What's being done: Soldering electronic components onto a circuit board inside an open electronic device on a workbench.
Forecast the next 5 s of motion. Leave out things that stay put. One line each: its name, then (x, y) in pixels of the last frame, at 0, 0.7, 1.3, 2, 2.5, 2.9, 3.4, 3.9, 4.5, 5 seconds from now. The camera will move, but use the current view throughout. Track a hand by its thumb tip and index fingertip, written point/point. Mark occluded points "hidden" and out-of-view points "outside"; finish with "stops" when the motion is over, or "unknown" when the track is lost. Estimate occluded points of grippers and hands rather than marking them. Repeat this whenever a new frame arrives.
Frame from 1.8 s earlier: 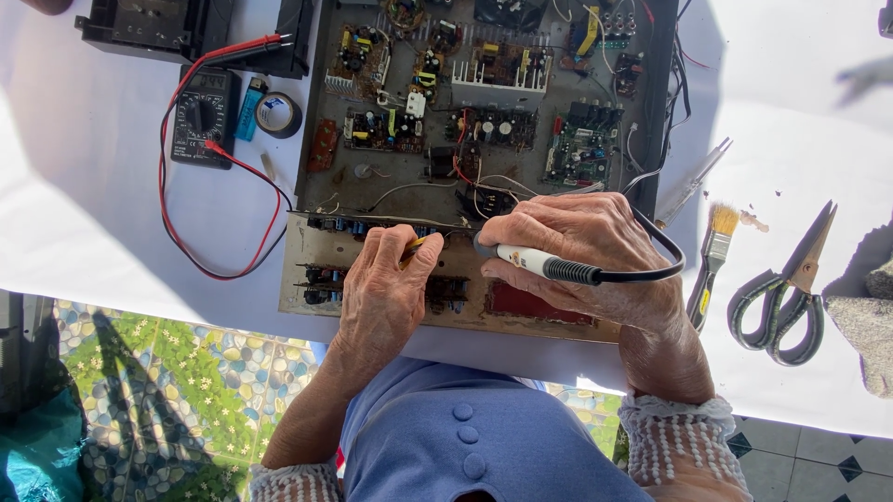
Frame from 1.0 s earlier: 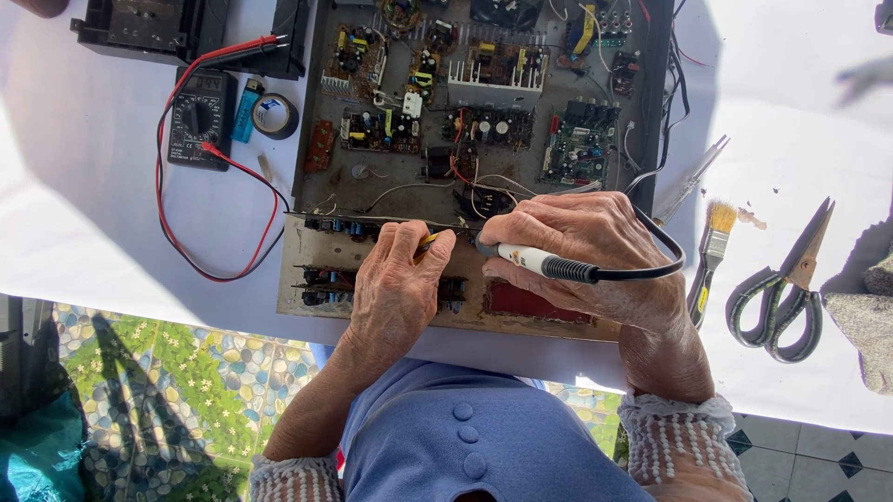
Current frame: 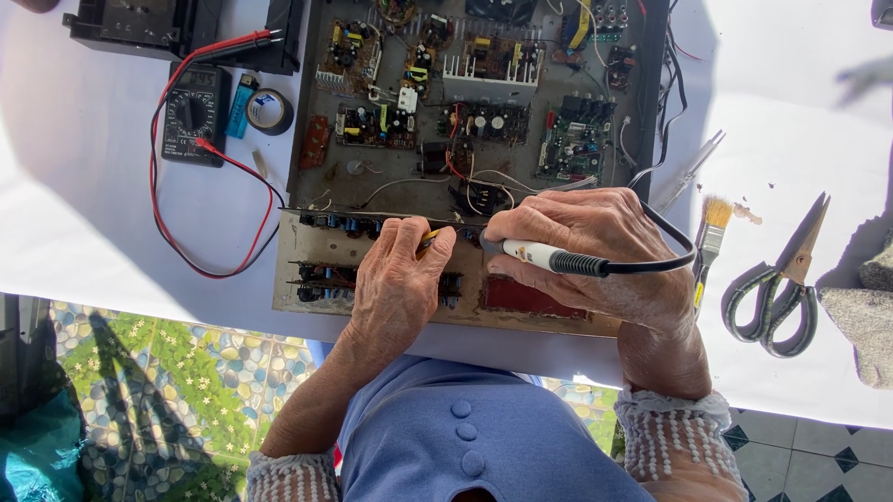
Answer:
white and grey soldering iron: (537, 255) (535, 255) (535, 253) (540, 258) (552, 258) (571, 263) (561, 252) (551, 243) (551, 250) (567, 251)
yellow spool of solder wire: (427, 240) (426, 245) (430, 242) (440, 244) (450, 243) (452, 241) (455, 241) (456, 243) (452, 240) (456, 234)
left hand: (425, 249)/(448, 225) (428, 252)/(448, 229) (430, 250)/(452, 230) (445, 251)/(464, 229) (450, 252)/(473, 228) (451, 249)/(473, 228) (456, 246)/(473, 225) (459, 249)/(476, 230) (456, 246)/(475, 226) (461, 242)/(479, 219)
right hand: (494, 262)/(488, 235) (494, 259)/(489, 230) (493, 257)/(492, 233) (501, 260)/(500, 232) (514, 258)/(519, 236) (520, 270)/(516, 241) (513, 261)/(516, 232) (510, 250)/(519, 225) (510, 261)/(513, 229) (519, 260)/(523, 228)

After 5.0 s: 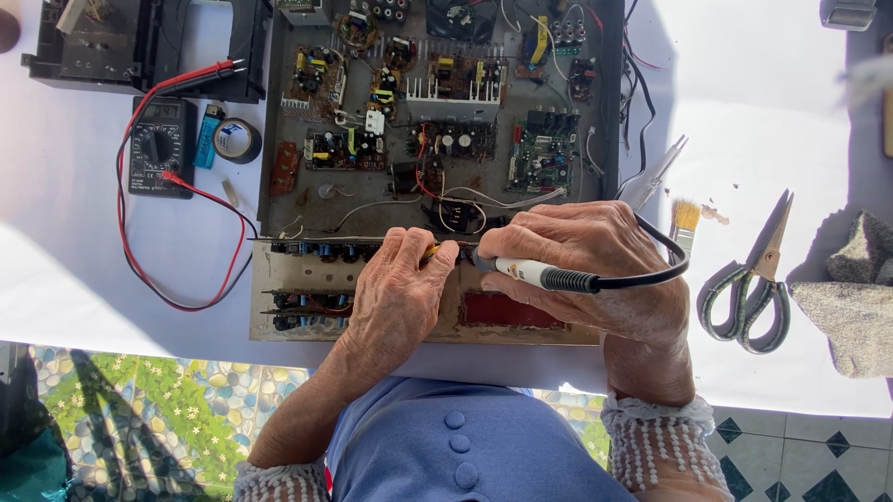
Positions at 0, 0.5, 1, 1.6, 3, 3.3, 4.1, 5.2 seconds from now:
white and grey soldering iron: (529, 272) (522, 279) (518, 282) (520, 281) (540, 270) (463, 294) (517, 250) (508, 271)
yellow spool of solder wire: (428, 254) (427, 251) hidden hidden (406, 284) (402, 284) (437, 276) hidden
left hand: (434, 262)/(450, 238) (439, 261)/(456, 234) (439, 268)/(453, 245) (437, 275)/(449, 247) (398, 268)/(412, 254) (391, 264)/(410, 251) (428, 285)/(428, 266) (452, 283)/(459, 270)
right hand: (482, 284)/(484, 251) (481, 283)/(484, 254) (489, 284)/(486, 255) (477, 291)/(481, 256) (523, 279)/(484, 246) (437, 276)/(430, 264) (470, 209)/(484, 213) (474, 289)/(448, 268)

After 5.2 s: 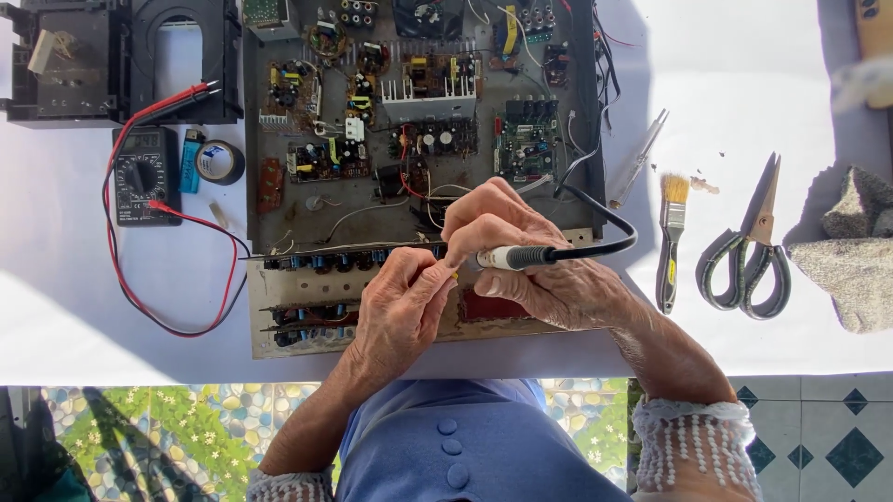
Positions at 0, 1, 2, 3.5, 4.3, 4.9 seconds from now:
white and grey soldering iron: (500, 258) (591, 292) (603, 296) (596, 307) (587, 309) (587, 308)
right hand: (467, 279)/(439, 261) (555, 300)/(549, 268) (556, 301)/(553, 269) (552, 312)/(551, 279) (539, 310)/(547, 281) (540, 302)/(552, 279)

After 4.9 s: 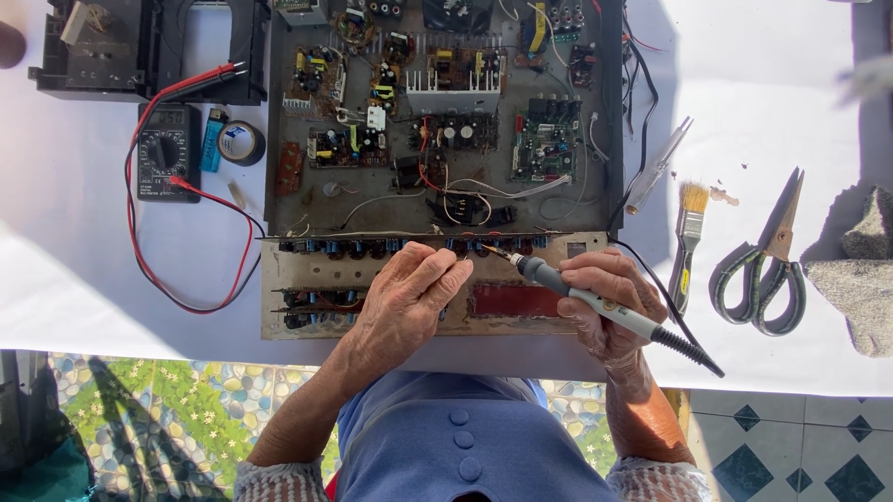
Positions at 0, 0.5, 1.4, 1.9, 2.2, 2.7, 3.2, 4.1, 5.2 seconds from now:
white and grey soldering iron: (606, 308) (589, 320) (482, 247) (532, 220) (472, 268) (433, 256) (453, 275) (443, 290) (445, 304)
yellow spool of solder wire: hidden hidden hidden (400, 254) (314, 275) (291, 304) (343, 323) hidden hidden
left hand: (451, 275)/(473, 265) (457, 273)/(478, 261) (442, 259)/(453, 246) (393, 255)/(400, 240) (307, 274)/(308, 258) (283, 296)/(283, 283) (338, 319)/(344, 307) (362, 304)/(376, 295) (359, 303)/(374, 295)
right hand: (558, 300)/(571, 277) (547, 315)/(549, 289) (453, 264)/(459, 241) (472, 238)/(481, 213) (411, 283)/(408, 263) (383, 266)/(383, 253) (398, 291)/(401, 275) (397, 308)/(397, 295) (405, 318)/(401, 302)

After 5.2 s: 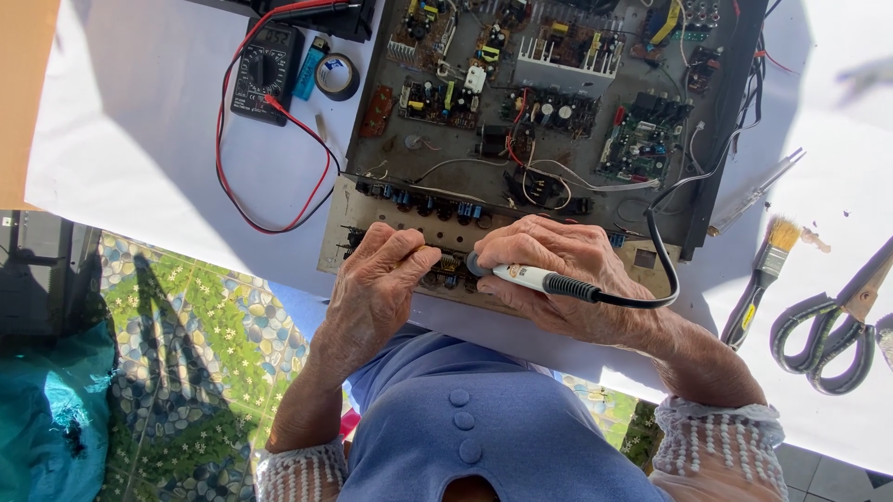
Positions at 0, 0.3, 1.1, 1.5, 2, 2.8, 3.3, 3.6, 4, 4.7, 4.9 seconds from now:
white and grey soldering iron: (523, 276) (524, 280) (535, 242) (534, 238) (538, 225) (530, 236) (528, 237) (521, 236) (509, 188) (452, 172) (446, 172)
yellow spool of solder wire: hidden hidden hidden hidden hidden (412, 243) (403, 238) (398, 233) (378, 225) (343, 210) (334, 206)
left hand: (422, 257)/(438, 254) (423, 259)/(443, 256) (411, 264)/(426, 267) (409, 269)/(420, 277) (402, 270)/(411, 277) (408, 233)/(418, 229) (403, 230)/(410, 226) (397, 227)/(404, 221) (365, 215)/(372, 212) (346, 207)/(354, 213) (346, 209)/(358, 214)
right hand: (479, 280)/(480, 263) (481, 283)/(480, 267) (488, 255)/(494, 241) (489, 245)/(496, 233) (493, 235)/(499, 219) (486, 249)/(496, 230) (486, 249)/(493, 228) (482, 247)/(492, 230) (446, 202)/(457, 184) (410, 179)/(423, 168) (406, 178)/(417, 168)

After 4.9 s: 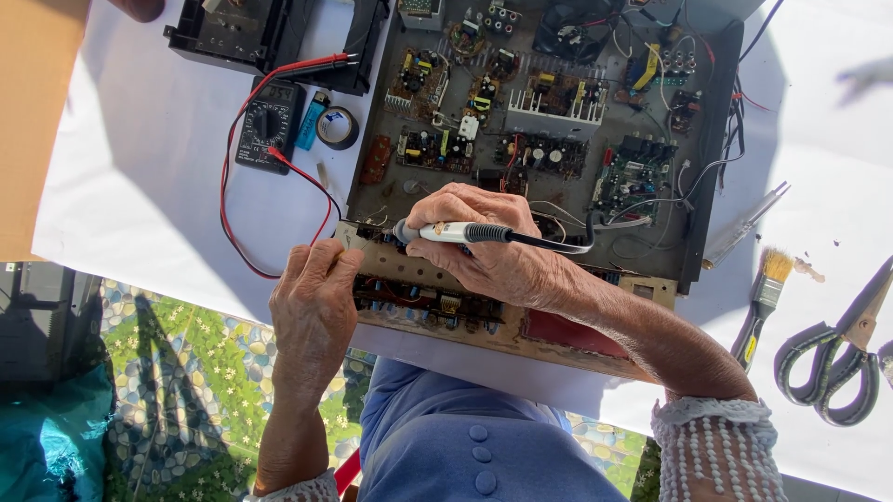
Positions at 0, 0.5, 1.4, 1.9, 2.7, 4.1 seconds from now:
white and grey soldering iron: (445, 233) (448, 247) (512, 230) (643, 199) (688, 192) (683, 94)
yellow spool of solder wire: (336, 258) (349, 252) (378, 239) (549, 169) (594, 160) (563, 93)
left hand: (349, 261)/(360, 265) (349, 260)/(361, 261) (379, 238)/(400, 237) (566, 184)/(587, 168) (599, 141)/(632, 113) (555, 99)/(578, 58)
right hand: (407, 240)/(417, 230) (408, 251)/(418, 240) (466, 237)/(471, 216) (583, 199)/(583, 162) (616, 162)/(622, 157) (595, 97)/(594, 84)

